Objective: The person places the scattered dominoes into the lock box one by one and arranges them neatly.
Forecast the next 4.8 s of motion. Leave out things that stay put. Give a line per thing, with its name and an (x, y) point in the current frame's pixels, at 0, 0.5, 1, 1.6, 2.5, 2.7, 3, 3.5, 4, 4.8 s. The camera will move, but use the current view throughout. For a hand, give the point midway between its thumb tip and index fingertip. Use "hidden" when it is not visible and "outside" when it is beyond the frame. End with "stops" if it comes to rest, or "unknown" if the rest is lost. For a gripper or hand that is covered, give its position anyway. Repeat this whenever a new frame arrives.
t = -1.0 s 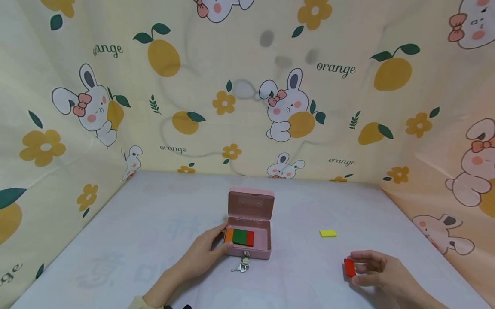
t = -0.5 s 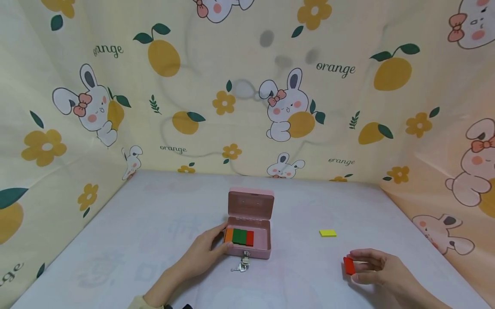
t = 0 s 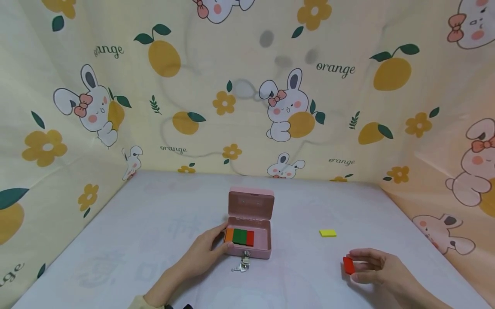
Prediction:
red domino: (348, 265) (345, 263) (333, 257) (312, 247) (285, 232) (281, 228) (271, 226) (264, 228) (257, 231) (257, 235)
right hand: (353, 262) (352, 260) (339, 255) (318, 245) (290, 230) (285, 226) (277, 223) (268, 227) (262, 231) (260, 234)

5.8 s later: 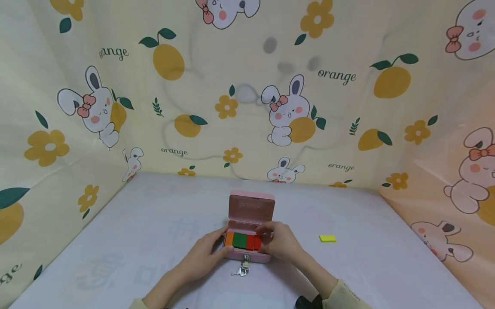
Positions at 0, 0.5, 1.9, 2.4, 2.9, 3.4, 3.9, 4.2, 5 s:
right hand: (261, 241) (260, 241) (268, 237) (321, 227) (335, 232) (335, 238) (338, 238) (337, 237) (328, 239)

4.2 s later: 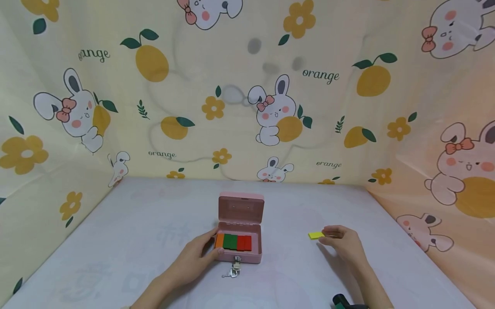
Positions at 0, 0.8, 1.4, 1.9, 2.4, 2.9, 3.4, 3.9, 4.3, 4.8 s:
yellow domino: (316, 235) (312, 236) (312, 237) (312, 238) (313, 238) (314, 238) (313, 237) (311, 234) (309, 233) (306, 233)
right hand: (326, 234) (317, 235) (315, 238) (315, 238) (315, 238) (316, 237) (315, 235) (313, 234) (311, 233) (308, 232)

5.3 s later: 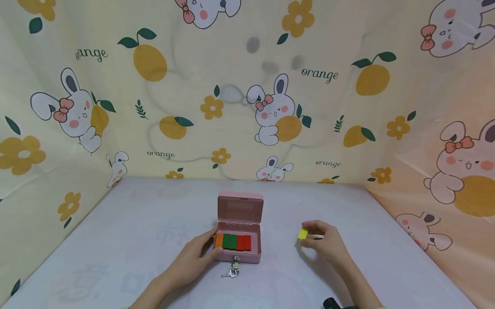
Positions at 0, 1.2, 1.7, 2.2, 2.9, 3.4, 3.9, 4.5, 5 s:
yellow domino: (302, 233) (288, 234) (271, 232) (257, 234) (251, 239) (250, 241) (251, 240) stops
right hand: (305, 233) (291, 232) (273, 231) (259, 234) (254, 240) stops

